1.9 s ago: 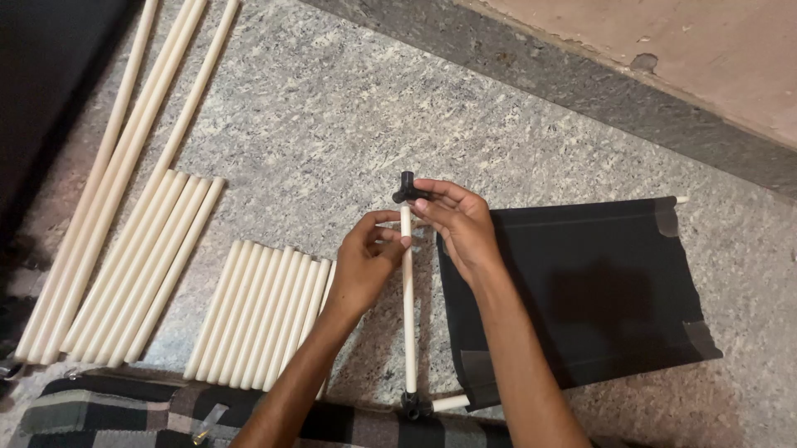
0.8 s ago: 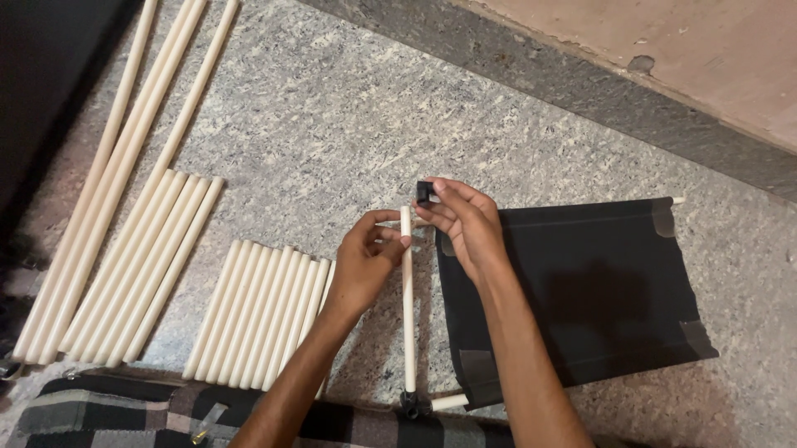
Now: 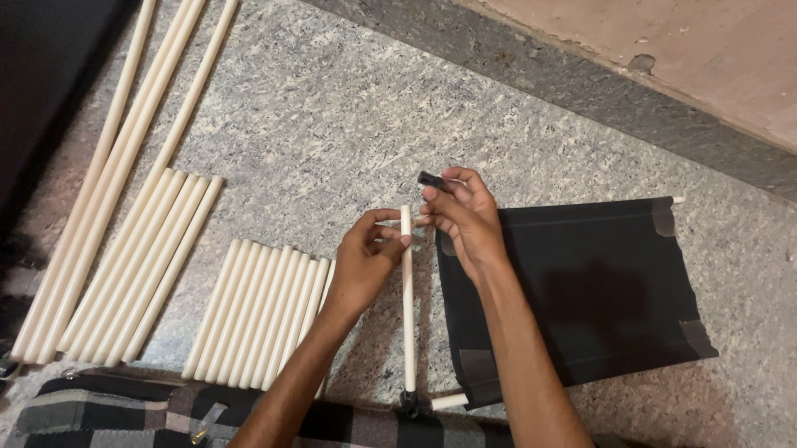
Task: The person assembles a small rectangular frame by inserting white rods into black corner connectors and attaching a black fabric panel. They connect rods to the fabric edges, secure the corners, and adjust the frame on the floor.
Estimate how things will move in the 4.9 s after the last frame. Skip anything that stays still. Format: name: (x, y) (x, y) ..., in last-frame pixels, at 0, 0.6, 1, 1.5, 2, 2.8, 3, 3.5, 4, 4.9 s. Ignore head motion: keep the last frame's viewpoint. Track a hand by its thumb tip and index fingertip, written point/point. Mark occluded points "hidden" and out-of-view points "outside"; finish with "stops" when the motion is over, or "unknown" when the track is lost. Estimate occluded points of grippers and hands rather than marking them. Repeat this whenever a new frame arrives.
black corner connector: (433, 183) (426, 188) (421, 192) (414, 192) (413, 192) (430, 177) (426, 176) (426, 177) (422, 191) (413, 196)
left hand: (407, 240)/(402, 218) (407, 241)/(403, 218) (407, 241)/(405, 218) (412, 243)/(409, 219) (414, 243)/(410, 220) (420, 245)/(416, 223) (418, 244)/(415, 222) (418, 244)/(414, 222) (417, 245)/(414, 223) (415, 241)/(420, 226)
right hand: (428, 191)/(440, 176) (422, 193)/(420, 164) (423, 194)/(412, 178) (425, 195)/(416, 178) (423, 195)/(419, 175) (444, 183)/(444, 168) (436, 191)/(440, 171) (432, 195)/(439, 169) (429, 193)/(434, 178) (417, 190)/(411, 180)

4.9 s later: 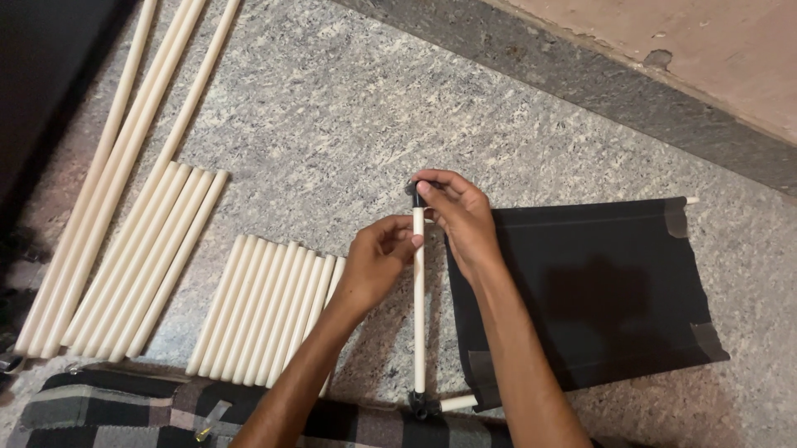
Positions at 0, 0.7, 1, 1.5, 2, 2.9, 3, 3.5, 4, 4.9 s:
short white rod with black end connector: (420, 301) (417, 299) (417, 300) (406, 299) (406, 296) (400, 295) (409, 296) (407, 303) (404, 297) (404, 296)
black fabric panel with white side rods: (582, 297) (582, 297) (582, 297) (582, 293) (581, 285) (577, 290) (576, 284) (570, 305) stops
left hand: (419, 239)/(424, 224) (416, 236)/(422, 212) (415, 238)/(422, 216) (399, 239)/(390, 207) (401, 237)/(391, 197) (404, 237)/(402, 195) (411, 236)/(406, 192) (413, 240)/(409, 194) (419, 237)/(408, 209) (423, 238)/(424, 211)
right hand: (422, 187)/(416, 177) (421, 182)/(403, 182) (421, 183)/(403, 184) (455, 227)/(450, 202) (462, 205)/(458, 192) (460, 202)/(456, 189) (460, 198)/(457, 185) (465, 204)/(459, 190) (436, 199)/(431, 174) (434, 190)/(421, 172)

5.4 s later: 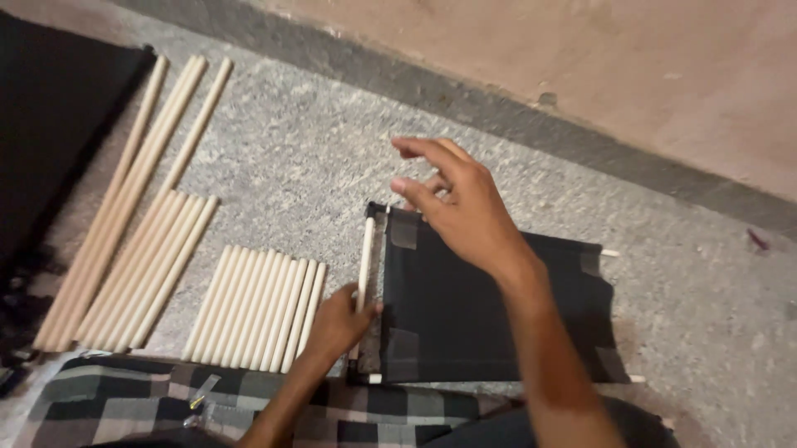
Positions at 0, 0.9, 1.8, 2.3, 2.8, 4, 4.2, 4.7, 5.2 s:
black corner connector: (374, 209) (391, 183) (381, 197) (381, 197) (381, 197) (392, 200) (393, 196) (382, 193) (390, 195)
short white rod with black end connector: (362, 281) (360, 251) (366, 265) (366, 267) (366, 267) (376, 267) (376, 267) (356, 262) (355, 262)
black fabric panel with white side rods: (498, 306) (495, 288) (502, 299) (497, 301) (497, 305) (497, 314) (500, 310) (479, 299) (487, 305)
left hand: (379, 304)/(357, 286) (338, 317)/(334, 304) (353, 333)/(344, 324) (355, 339)/(346, 332) (357, 325)/(348, 317) (362, 331)/(363, 287) (366, 327)/(362, 286) (336, 316)/(320, 286) (423, 361)/(419, 374)
right hand: (399, 187)/(398, 147) (534, 327)/(541, 303) (388, 363)/(390, 358) (384, 370)/(385, 364) (363, 351)/(372, 335) (406, 201)/(399, 197) (404, 198)/(404, 182) (559, 301)/(564, 284) (546, 307)/(545, 296)

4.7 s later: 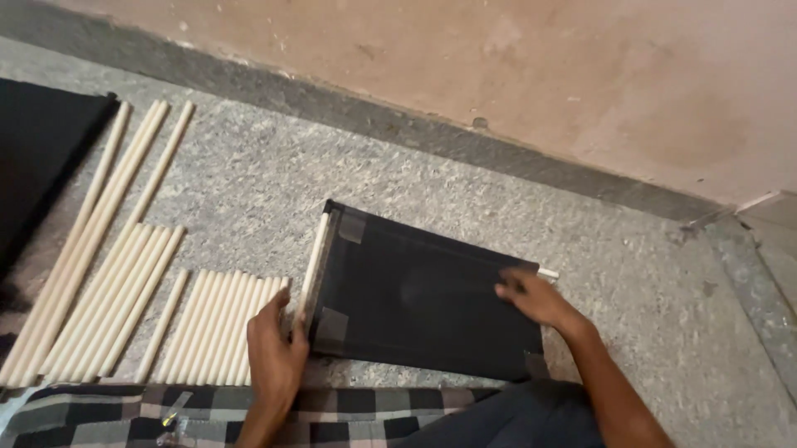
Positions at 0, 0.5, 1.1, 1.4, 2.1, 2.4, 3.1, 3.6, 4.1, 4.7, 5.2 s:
black corner connector: (331, 205) (340, 208) (350, 169) (347, 160) (318, 153) (324, 168) (403, 153) (496, 201) (591, 321) (592, 331) (592, 331)
short white rod with black end connector: (313, 268) (316, 273) (310, 207) (299, 177) (260, 190) (270, 209) (339, 149) (437, 175) (565, 265) (572, 275) (572, 275)
black fabric panel with white side rods: (431, 296) (434, 298) (411, 269) (397, 260) (351, 278) (365, 285) (359, 261) (397, 263) (460, 273) (455, 285) (463, 280)
left hand: (297, 317)/(280, 290) (382, 355)/(381, 369) (381, 297)/(373, 301) (353, 268)/(337, 254) (305, 295)/(307, 290) (377, 342)/(349, 331) (299, 240)/(271, 222) (236, 281)/(286, 305) (207, 314)/(246, 321) (222, 319)/(253, 325) (299, 368)/(290, 363)
right hand: (496, 289)/(502, 275) (486, 296)/(488, 289) (495, 288)/(496, 277) (506, 278)/(509, 263) (458, 300)/(466, 274) (453, 290)/(460, 273) (449, 270)/(432, 278) (487, 308)/(474, 307) (440, 327)/(442, 320) (363, 369)/(358, 345) (393, 357)/(393, 331)

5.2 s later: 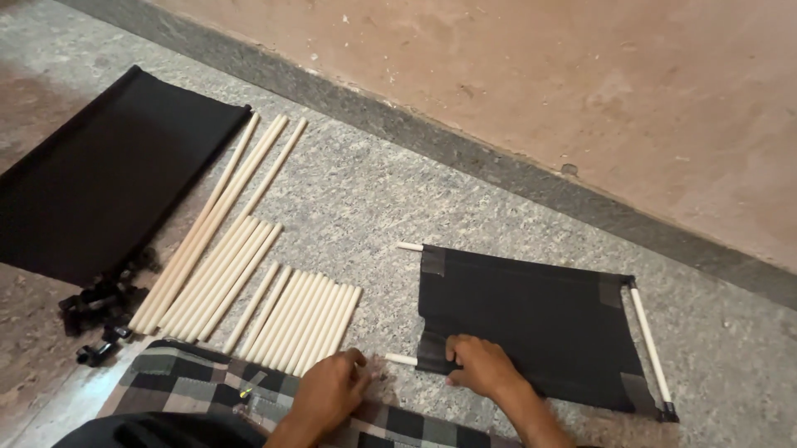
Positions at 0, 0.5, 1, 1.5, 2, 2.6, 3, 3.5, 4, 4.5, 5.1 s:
black corner connector: hidden hidden hidden hidden hidden (386, 334) (392, 328) (389, 334) (394, 325) (398, 330) (416, 348)
left hand: (370, 372)/(362, 367) (134, 302)/(135, 300) (128, 322)/(108, 316) (146, 315)/(109, 308) (258, 279)/(252, 293) (378, 315)/(391, 337) (388, 318)/(404, 318) (385, 330)/(396, 323) (393, 342)/(386, 313) (384, 338)/(394, 317) (385, 354)/(397, 325)
right hand: (452, 385)/(456, 361) (446, 384)/(445, 365) (457, 372)/(450, 366) (446, 382)/(458, 370) (446, 375)/(451, 356) (420, 379)/(419, 354) (436, 377)/(429, 364) (438, 365)/(434, 356) (434, 359)/(433, 346) (436, 357)/(434, 346) (450, 374)/(444, 365)

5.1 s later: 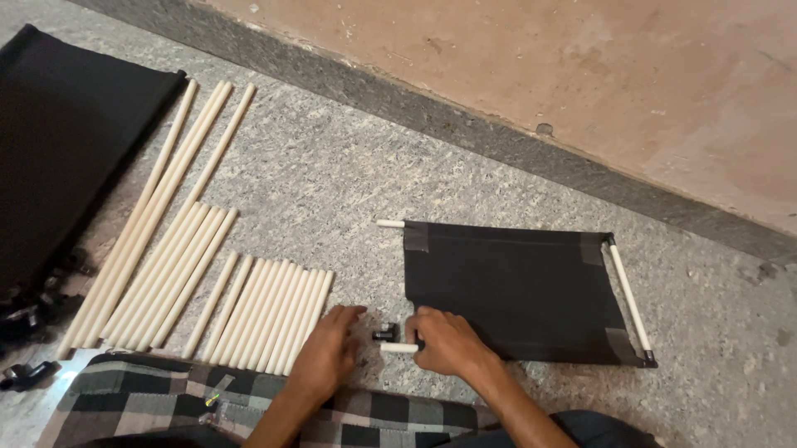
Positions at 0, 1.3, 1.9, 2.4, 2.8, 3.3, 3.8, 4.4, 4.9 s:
black corner connector: (386, 332) (358, 317) (388, 299) (388, 299) (399, 310) (413, 354) (395, 317) (352, 315) (370, 330)
left hand: (353, 342)/(364, 310) (363, 331)/(363, 304) (363, 323)/(356, 314) (360, 326)/(355, 312) (363, 329)/(357, 314) (378, 340)/(371, 312) (385, 337)/(380, 298) (351, 315)/(350, 295) (368, 333)/(374, 315)
right hand: (425, 356)/(418, 346) (414, 338)/(409, 324) (413, 343)/(411, 329) (406, 356)/(420, 352) (408, 319)/(407, 308) (433, 311)/(424, 321) (401, 312)/(398, 335) (431, 355)/(422, 344) (434, 337)/(430, 326)

